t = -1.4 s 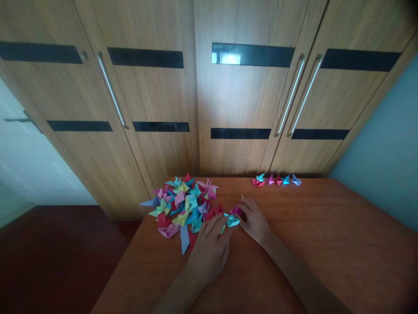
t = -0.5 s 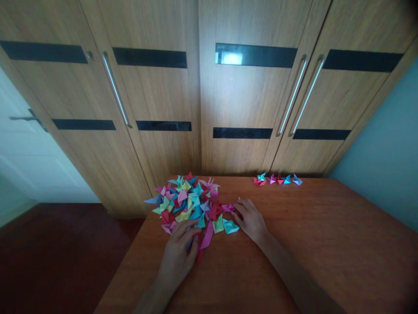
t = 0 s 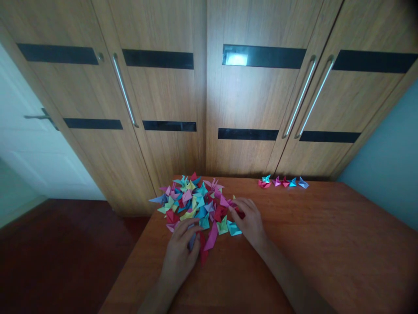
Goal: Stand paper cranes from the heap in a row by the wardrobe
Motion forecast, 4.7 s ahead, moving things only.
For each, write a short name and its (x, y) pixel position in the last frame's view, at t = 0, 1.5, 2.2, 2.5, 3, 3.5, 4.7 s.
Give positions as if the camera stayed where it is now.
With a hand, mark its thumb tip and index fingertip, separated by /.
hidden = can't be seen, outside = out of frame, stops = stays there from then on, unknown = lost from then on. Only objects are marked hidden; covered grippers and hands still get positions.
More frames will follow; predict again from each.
bunch of red, pink and blue paper cranes: (283, 183) (283, 183) (265, 184) (265, 191) (248, 193) hidden hidden
turquoise paper crane: (266, 179) (266, 179) (260, 175) (261, 177) (261, 177) (261, 177) (214, 188)
left hand: (197, 234)/(204, 230) (266, 195)/(257, 174) (268, 195)/(264, 182) (266, 201)/(266, 190) (244, 198)/(249, 188) (192, 203)/(192, 191) (191, 221)/(193, 207)

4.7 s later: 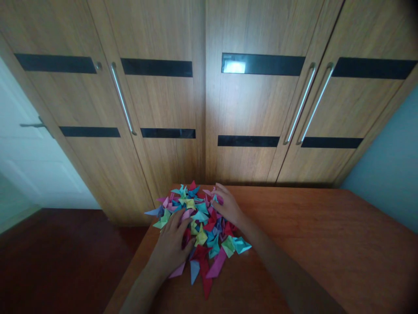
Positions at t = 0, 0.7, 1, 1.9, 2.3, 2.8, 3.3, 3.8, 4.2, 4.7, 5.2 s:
turquoise paper crane: (241, 246) (230, 241) (228, 240) (233, 239) stops
left hand: (191, 237)/(193, 221) (213, 253)/(222, 234) (213, 257)/(221, 243) (286, 305)/(288, 312) (266, 276)/(269, 284) (275, 295)/(276, 293) (275, 294)/(277, 294) (275, 294)/(276, 294) (275, 294)/(277, 293) (275, 294)/(276, 293) (243, 241)/(246, 241)
right hand: (215, 200)/(211, 195) (239, 239)/(231, 225) (234, 228)/(229, 217) (259, 217)/(253, 215) (256, 216)/(251, 215) (255, 218)/(249, 218) stops

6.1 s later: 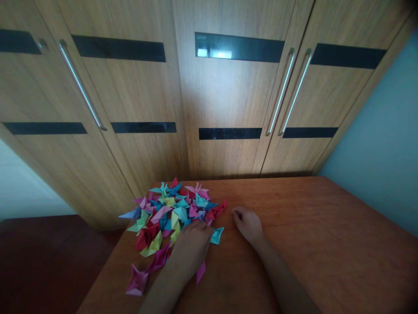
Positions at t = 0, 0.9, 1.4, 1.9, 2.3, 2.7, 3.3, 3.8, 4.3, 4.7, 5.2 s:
turquoise paper crane: (217, 235) (221, 182) stops
red paper crane: (220, 208) (220, 208) (220, 208) (220, 208) (220, 208) (220, 208) (220, 208) (219, 209) (219, 214) (222, 213) (227, 218)
left hand: (207, 237)/(211, 241) (221, 184)/(221, 186) (224, 184)/(224, 185) (225, 185)/(223, 186) (226, 185)/(224, 185) (224, 194)/(222, 191) (209, 216)/(212, 218) (209, 212)/(214, 210) (212, 215)/(217, 212) (215, 215)/(218, 212) (221, 222)/(227, 217)
right hand: (236, 213)/(231, 214) (237, 213)/(231, 213) (237, 212)/(232, 212) (237, 212)/(232, 212) (237, 212)/(231, 211) (236, 212)/(231, 212) (236, 212)/(232, 213) (229, 220)/(222, 202) (225, 214)/(221, 210) (229, 212)/(226, 210) (232, 212)/(227, 211)

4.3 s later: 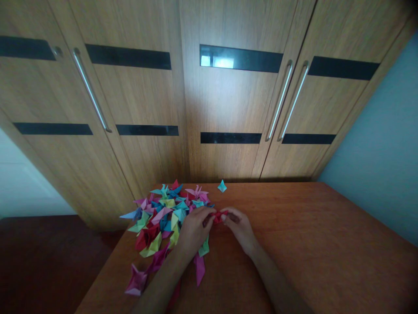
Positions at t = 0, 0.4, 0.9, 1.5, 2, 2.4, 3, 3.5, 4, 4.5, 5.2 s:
red paper crane: (219, 216) (221, 216) (226, 221) (226, 223) (236, 194) (236, 188) (235, 188) (233, 186) stops
left hand: (212, 217)/(217, 214) (215, 217)/(218, 214) (220, 224)/(227, 219) (223, 232)/(226, 233) (233, 197)/(235, 198) (234, 189)/(235, 189) (235, 187)/(234, 188) (226, 180)/(226, 180) (224, 188)/(225, 188) (226, 188)/(226, 187) (221, 225)/(220, 221)
right hand: (224, 217)/(221, 212) (228, 214)/(225, 213) (231, 215)/(226, 213) (229, 214)/(224, 213) (236, 211)/(230, 209) (234, 209)/(228, 211) stops

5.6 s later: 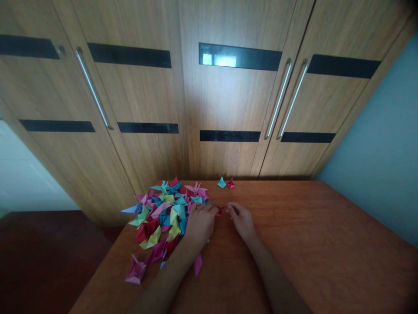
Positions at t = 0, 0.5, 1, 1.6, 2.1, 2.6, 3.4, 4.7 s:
red paper crane: (219, 211) (220, 211) (227, 214) (239, 186) (241, 182) (240, 182) (236, 182) (236, 182)
left hand: (212, 214)/(217, 214) (216, 214)/(219, 210) (221, 214)/(222, 211) (238, 187)/(240, 189) (240, 183)/(240, 186) (241, 182)/(240, 183) (193, 252)/(200, 243) (179, 260)/(184, 255)
right hand: (230, 206)/(226, 207) (226, 211)/(225, 209) (234, 204)/(229, 211) (229, 210)/(227, 216) stops

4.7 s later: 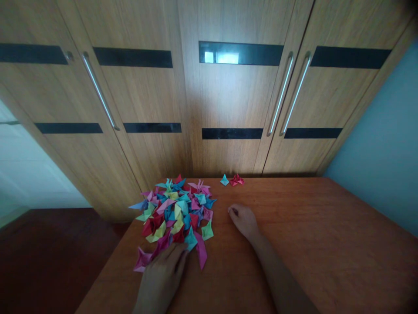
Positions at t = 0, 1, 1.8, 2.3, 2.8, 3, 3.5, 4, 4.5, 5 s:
turquoise paper crane: (191, 240) (239, 201) (251, 179) stops
left hand: (183, 253)/(188, 249) (233, 201)/(236, 201) (251, 179)/(251, 180) (253, 181)/(251, 177) (236, 179)/(236, 181) (231, 187)/(232, 188) (230, 189)/(231, 188) (231, 189)/(232, 188) (243, 187)/(247, 183) (241, 188)/(245, 181)
right hand: (231, 209)/(230, 215) (245, 197)/(243, 200) (241, 201)/(237, 203) stops

